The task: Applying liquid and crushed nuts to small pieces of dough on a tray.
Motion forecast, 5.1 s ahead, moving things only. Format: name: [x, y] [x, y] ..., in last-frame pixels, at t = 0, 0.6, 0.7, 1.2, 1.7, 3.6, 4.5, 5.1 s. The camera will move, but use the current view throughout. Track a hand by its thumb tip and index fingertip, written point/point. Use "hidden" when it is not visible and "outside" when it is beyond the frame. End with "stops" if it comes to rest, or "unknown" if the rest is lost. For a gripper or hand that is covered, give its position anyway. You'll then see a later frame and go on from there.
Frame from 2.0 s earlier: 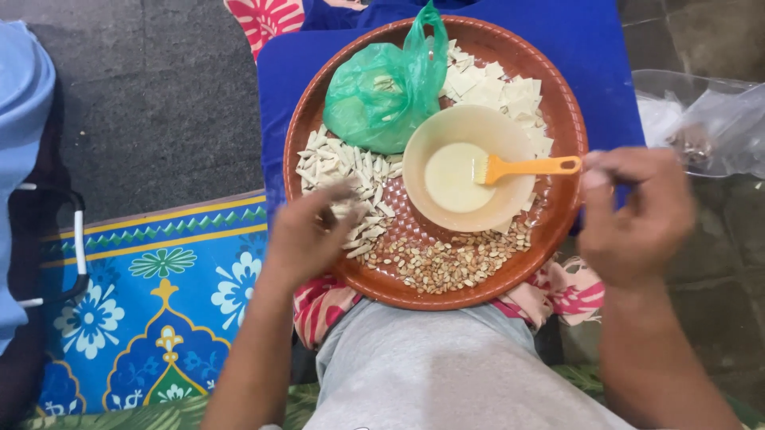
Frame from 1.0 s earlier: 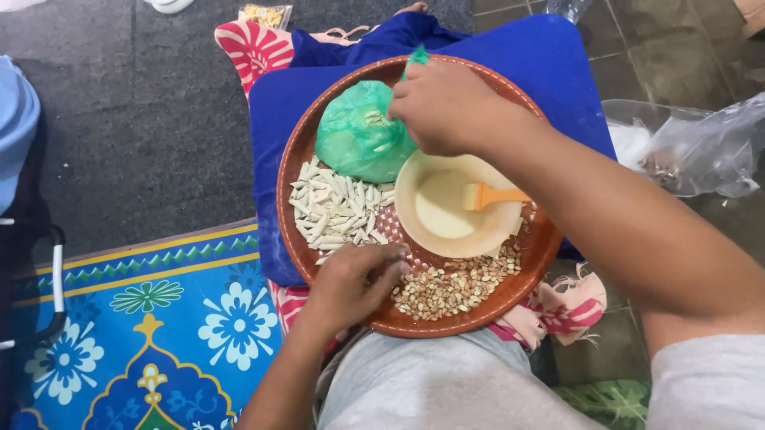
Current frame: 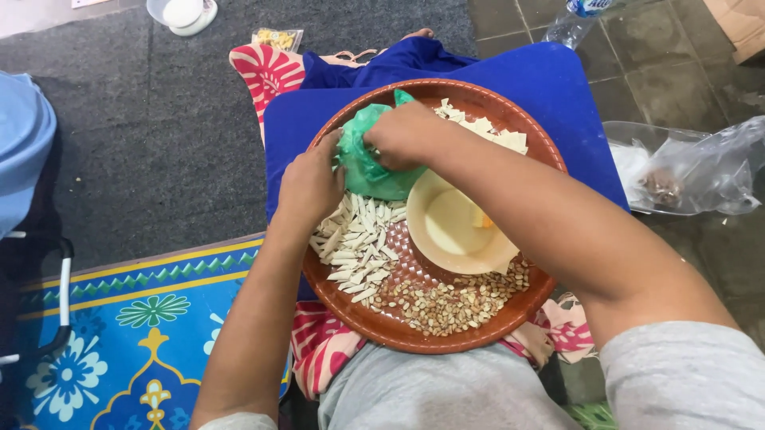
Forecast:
small square of pale dough: hidden hidden hidden hidden [385, 132] hidden [400, 171] [422, 231]
left hand: [339, 173]/[337, 135] [338, 170]/[334, 135] [339, 170]/[335, 136] [343, 165]/[338, 136] [372, 150]/[353, 124] outside [404, 188]/[388, 164] [417, 243]/[416, 239]
right hand: [384, 156]/[380, 150] [381, 139]/[380, 141] [384, 136]/[384, 140] [388, 135]/[387, 134] [396, 131]/[402, 129] [396, 147]/[397, 146] [413, 164]/[404, 156] [443, 236]/[430, 224]

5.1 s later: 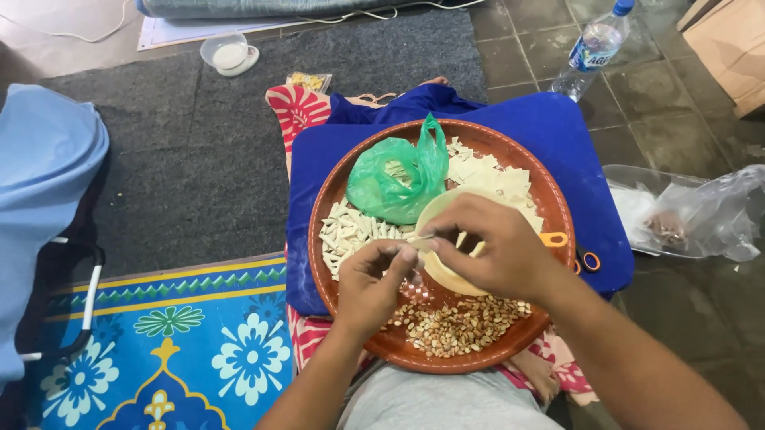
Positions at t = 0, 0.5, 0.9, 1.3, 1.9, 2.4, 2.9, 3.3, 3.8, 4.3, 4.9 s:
small square of pale dough: [417, 240] [421, 250] [418, 272] [395, 278] [404, 288] [408, 294] [425, 311] [426, 307] [434, 310] stops
left hand: [413, 253]/[413, 250] [411, 269]/[430, 261] [407, 279]/[423, 269] [397, 285]/[402, 274] [398, 289]/[406, 287] [403, 294]/[411, 291] [423, 313]/[427, 304] [421, 309]/[426, 302] [429, 313]/[435, 305] [431, 315]/[439, 308] [431, 312]/[439, 301]
right hand: [434, 242]/[423, 231] [432, 274]/[423, 260] [436, 304]/[432, 291] [449, 357]/[437, 346] [458, 334]/[459, 327] [451, 329]/[455, 324] [448, 336]/[444, 331] [451, 324]/[446, 319] [454, 326]/[449, 326] [446, 330]/[447, 335] [449, 327]/[451, 309]

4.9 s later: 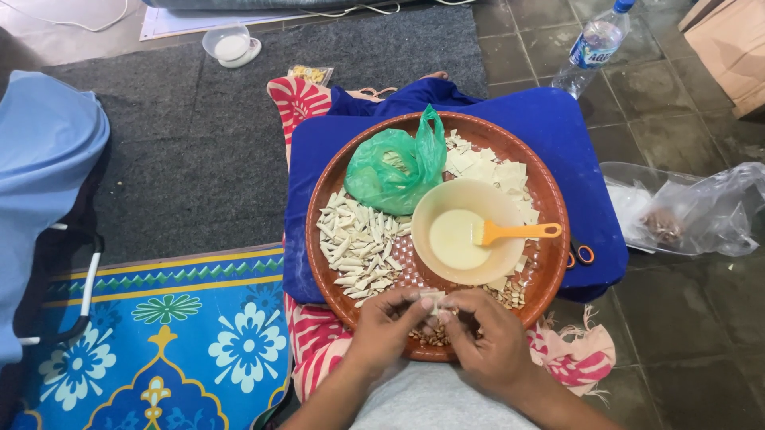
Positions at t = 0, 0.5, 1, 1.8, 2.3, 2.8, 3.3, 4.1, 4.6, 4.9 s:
small square of pale dough: [434, 301] [432, 300] [414, 295] [425, 301] [426, 302] [419, 300] [417, 297] [430, 307] stops
left hand: [429, 306]/[436, 295] [427, 305]/[431, 295] [409, 299]/[410, 290] [421, 304]/[424, 295] [421, 305]/[424, 297] [415, 302]/[418, 296] [414, 301]/[415, 292] [431, 319]/[430, 308] [427, 313]/[431, 309] [426, 310]/[430, 306]
right hand: [445, 320]/[447, 302] [439, 319]/[442, 307] [442, 323]/[441, 314] [453, 332]/[448, 322] [444, 340]/[443, 338] [450, 342]/[450, 339] [455, 333]/[439, 321] [444, 318]/[441, 302] [443, 315]/[446, 300] [443, 315]/[448, 298]

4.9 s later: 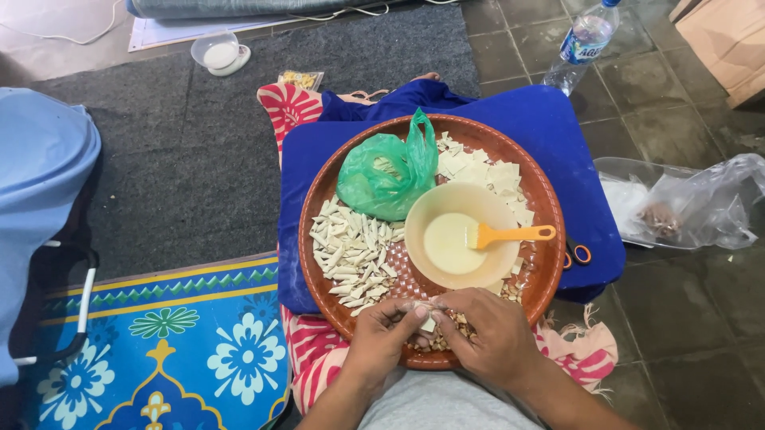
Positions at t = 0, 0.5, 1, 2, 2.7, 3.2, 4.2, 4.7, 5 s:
small square of pale dough: [427, 315] [423, 318] [427, 308] [432, 296] [447, 307] [438, 316] [429, 321] [428, 315] [421, 306]
left hand: [422, 313]/[425, 309] [419, 311]/[427, 311] [422, 311]/[433, 306] [423, 304]/[426, 293] [346, 384]/[336, 392] [392, 420]/[396, 394] [423, 335]/[425, 326] [424, 325]/[425, 322] [410, 311]/[408, 304]
right hand: [437, 319]/[442, 301] [431, 320]/[433, 308] [438, 310]/[442, 296] [437, 310]/[446, 272] [448, 318]/[449, 310] [441, 329]/[441, 316] [437, 334]/[436, 323] [437, 330]/[436, 321] [448, 315]/[443, 306]

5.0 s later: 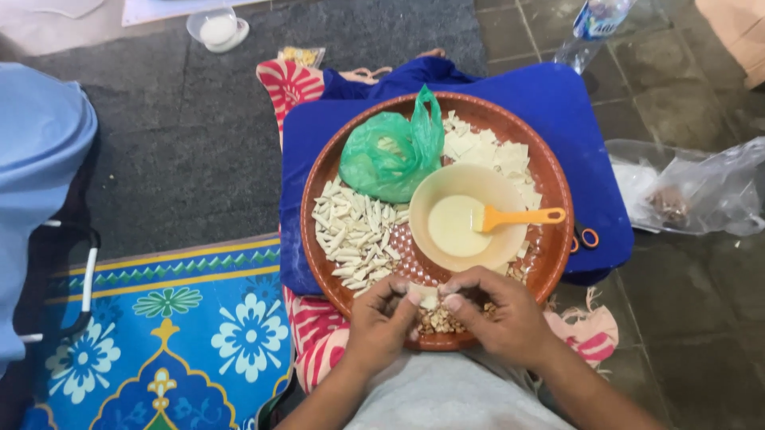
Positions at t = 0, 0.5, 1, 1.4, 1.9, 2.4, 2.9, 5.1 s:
small square of pale dough: [426, 295] [397, 277] [422, 304] [431, 306] [441, 308] [428, 314] [429, 306] [434, 320]
left hand: [414, 299]/[413, 292] [389, 278]/[386, 283] [411, 312]/[412, 302] [420, 316]/[425, 307] [392, 371]/[384, 324] [396, 334]/[381, 293] [418, 322]/[415, 307] unknown
right hand: [453, 305]/[448, 295] [476, 286]/[476, 285] [427, 322]/[425, 298] [438, 321]/[437, 306] [440, 321]/[439, 310] [431, 327]/[428, 317] [436, 320]/[435, 303] [433, 328]/[434, 321]

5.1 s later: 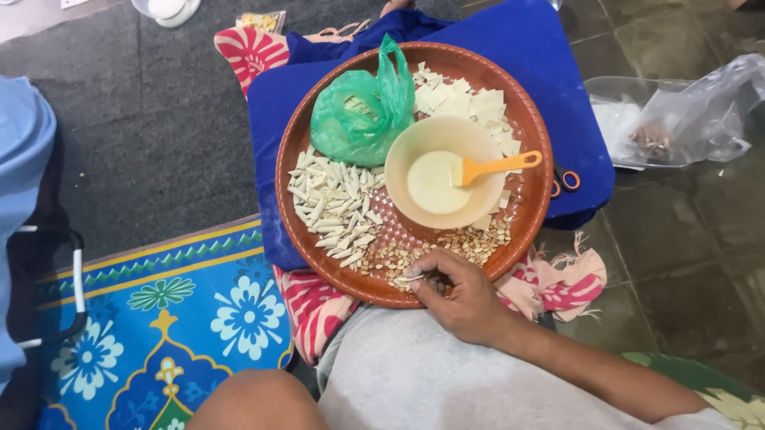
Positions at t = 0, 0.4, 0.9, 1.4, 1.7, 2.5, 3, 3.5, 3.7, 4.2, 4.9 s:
small square of pale dough: [411, 277] [409, 274] [408, 268] [378, 239] [385, 237] [388, 242] [386, 242] [389, 239] [386, 233] [394, 170] [419, 161]
orange pastry brush: [494, 167] [494, 167] [494, 167] [494, 167] [494, 167] [494, 167] [494, 167] [494, 167] [494, 167] [478, 166] [474, 172]
right hand: [410, 285]/[411, 278] [413, 283]/[408, 271] [412, 275]/[415, 252] [426, 278]/[423, 266] [426, 276]/[425, 272] [413, 282]/[405, 287] [421, 274]/[411, 270] [416, 263]/[411, 256] [457, 209]/[460, 210] [484, 165]/[486, 155] [482, 177]/[476, 169]

